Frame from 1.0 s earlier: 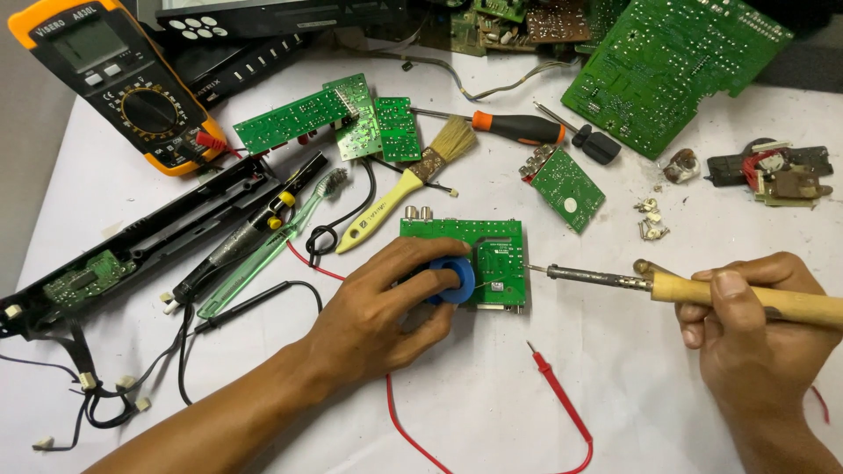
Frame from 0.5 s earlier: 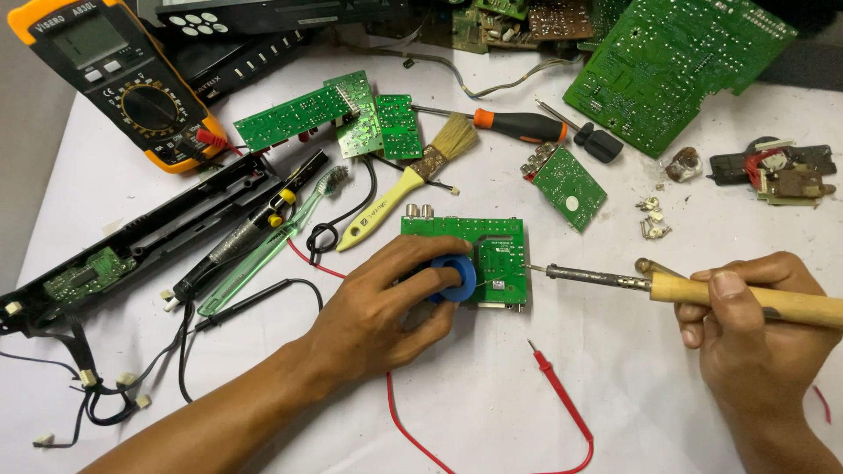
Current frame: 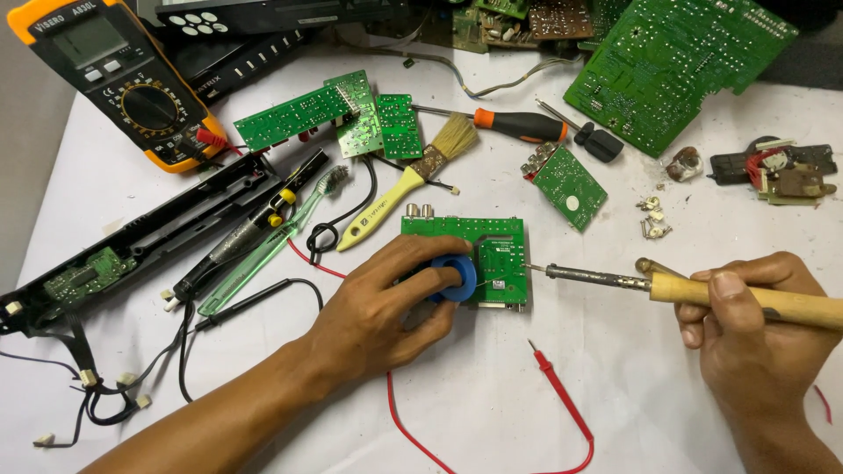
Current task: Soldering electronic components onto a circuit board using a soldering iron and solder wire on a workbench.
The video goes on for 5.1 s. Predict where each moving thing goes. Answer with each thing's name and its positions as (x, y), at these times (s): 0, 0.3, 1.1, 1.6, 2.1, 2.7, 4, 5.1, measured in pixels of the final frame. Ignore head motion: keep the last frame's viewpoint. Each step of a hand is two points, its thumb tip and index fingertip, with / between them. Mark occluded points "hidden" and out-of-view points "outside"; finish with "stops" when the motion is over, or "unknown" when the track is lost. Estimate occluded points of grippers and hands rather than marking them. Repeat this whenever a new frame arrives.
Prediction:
wooden-handled soldering iron: (685, 290) (685, 290) (700, 290) (689, 284) (686, 287) (683, 282) (675, 299) (655, 312)
blue solder wire spool: (452, 279) (453, 278) (452, 279) (452, 278) (452, 278) (450, 274) (434, 276) (431, 279)
left hand: (457, 296)/(456, 284) (458, 296)/(457, 284) (457, 296)/(457, 284) (458, 295)/(456, 284) (457, 296)/(456, 284) (455, 292)/(452, 281) (437, 295)/(438, 283) (438, 295)/(438, 283)
right hand: (723, 272)/(719, 288) (724, 271)/(718, 290) (748, 270)/(739, 285) (731, 265)/(726, 284) (729, 268)/(726, 285) (721, 264)/(715, 280) (718, 289)/(701, 294) (685, 305)/(682, 301)

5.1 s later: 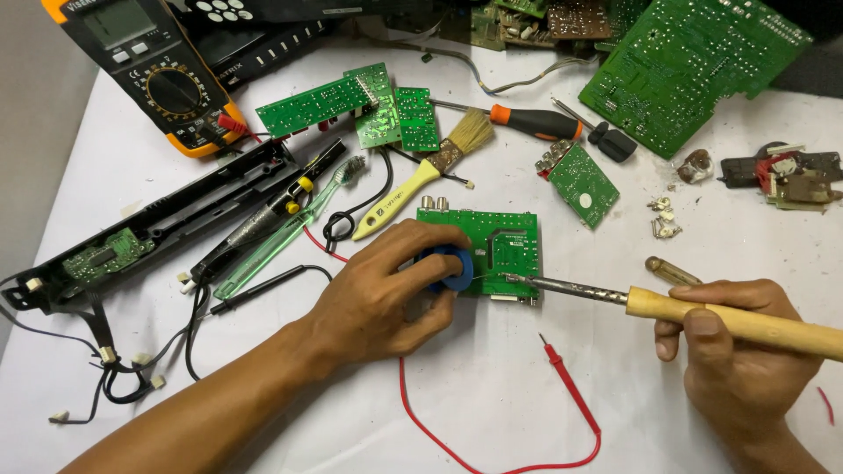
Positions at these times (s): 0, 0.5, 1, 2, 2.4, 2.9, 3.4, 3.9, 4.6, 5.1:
wooden-handled soldering iron: (665, 309) (660, 322) (657, 323) (655, 325) (663, 322) (673, 315) (680, 312) (674, 317) (656, 325) (664, 319)
blue solder wire spool: (449, 269) (450, 268) (450, 268) (450, 268) (446, 259) (422, 241) (433, 256) (443, 265) (441, 279) (439, 271)
left hand: (455, 285)/(456, 272) (454, 284)/(456, 271) (454, 284)/(456, 271) (455, 284)/(456, 271) (450, 277)/(451, 267) (423, 253)/(425, 244) (437, 270)/(439, 260) (450, 278)/(450, 268) (444, 290)/(449, 281) (442, 280)/(445, 271)
right hand: (696, 303)/(692, 300) (680, 318)/(676, 308) (676, 318)/(668, 310) (671, 325)/(663, 309) (687, 322)/(682, 313) (705, 312)/(693, 312) (720, 310)/(708, 307) (712, 301)/(702, 313) (683, 316)/(676, 313) (694, 310)/(687, 310)

